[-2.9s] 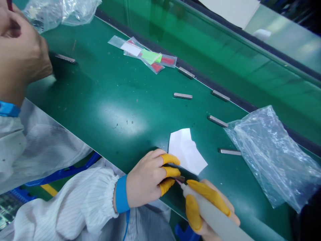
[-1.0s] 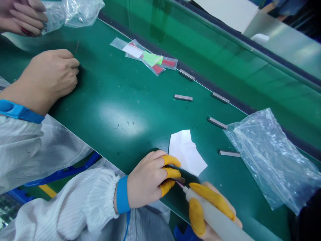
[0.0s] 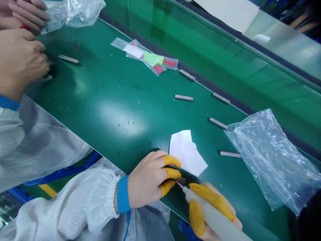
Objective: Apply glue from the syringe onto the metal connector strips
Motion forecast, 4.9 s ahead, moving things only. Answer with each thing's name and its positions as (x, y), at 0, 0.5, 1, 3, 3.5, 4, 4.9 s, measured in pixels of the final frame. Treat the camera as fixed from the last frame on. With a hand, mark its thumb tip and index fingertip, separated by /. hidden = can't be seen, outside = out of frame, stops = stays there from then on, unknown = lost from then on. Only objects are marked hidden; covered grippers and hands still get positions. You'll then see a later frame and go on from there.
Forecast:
right hand: (192, 193)/(198, 206) (188, 189)/(192, 200) (189, 188)/(196, 206) unknown

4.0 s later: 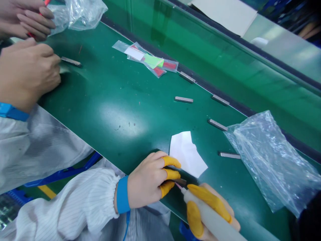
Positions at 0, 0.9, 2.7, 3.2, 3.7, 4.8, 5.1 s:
right hand: (192, 193)/(197, 208) (188, 187)/(193, 204) (192, 191)/(193, 198) (193, 193)/(197, 204) (195, 193)/(195, 204) (191, 196)/(191, 202) (189, 191)/(200, 214)

